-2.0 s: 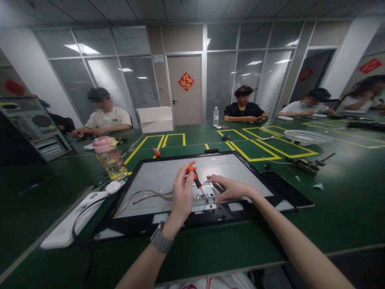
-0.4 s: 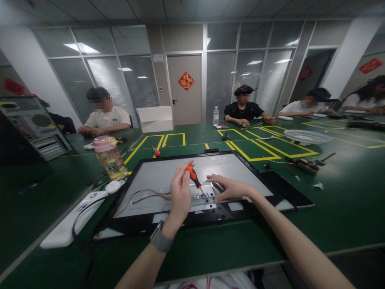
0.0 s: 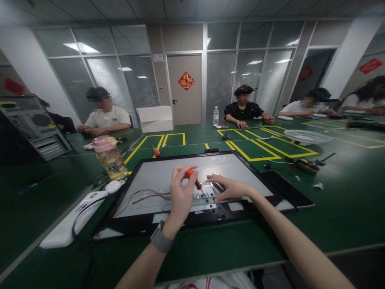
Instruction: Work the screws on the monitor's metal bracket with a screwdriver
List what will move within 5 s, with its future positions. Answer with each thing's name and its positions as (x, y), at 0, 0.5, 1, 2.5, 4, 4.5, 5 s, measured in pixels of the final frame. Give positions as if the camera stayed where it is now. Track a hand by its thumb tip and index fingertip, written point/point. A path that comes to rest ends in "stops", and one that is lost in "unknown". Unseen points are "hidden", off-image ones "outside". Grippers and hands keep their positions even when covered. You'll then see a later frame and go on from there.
left hand: (194, 171)/(197, 167) (192, 171)/(195, 165) (186, 170)/(192, 161) (191, 169)/(194, 163) (188, 169)/(191, 161) (194, 171)/(195, 164) (201, 172)/(203, 168)

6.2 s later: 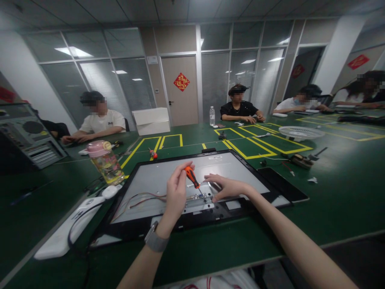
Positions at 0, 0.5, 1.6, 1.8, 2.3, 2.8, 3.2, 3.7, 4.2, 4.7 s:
orange and black screwdriver: (193, 179) (196, 178) (194, 179) (193, 179) (181, 174) (184, 175) (181, 176) (183, 176) (179, 178) (179, 176)
left hand: (186, 169)/(192, 164) (190, 170)/(194, 163) (192, 173)/(194, 163) (192, 173)/(192, 163) (187, 170)/(182, 161) (190, 172)/(188, 164) (184, 171)/(184, 168) (181, 170)/(188, 167) (180, 170)/(184, 166) (178, 169)/(179, 164)

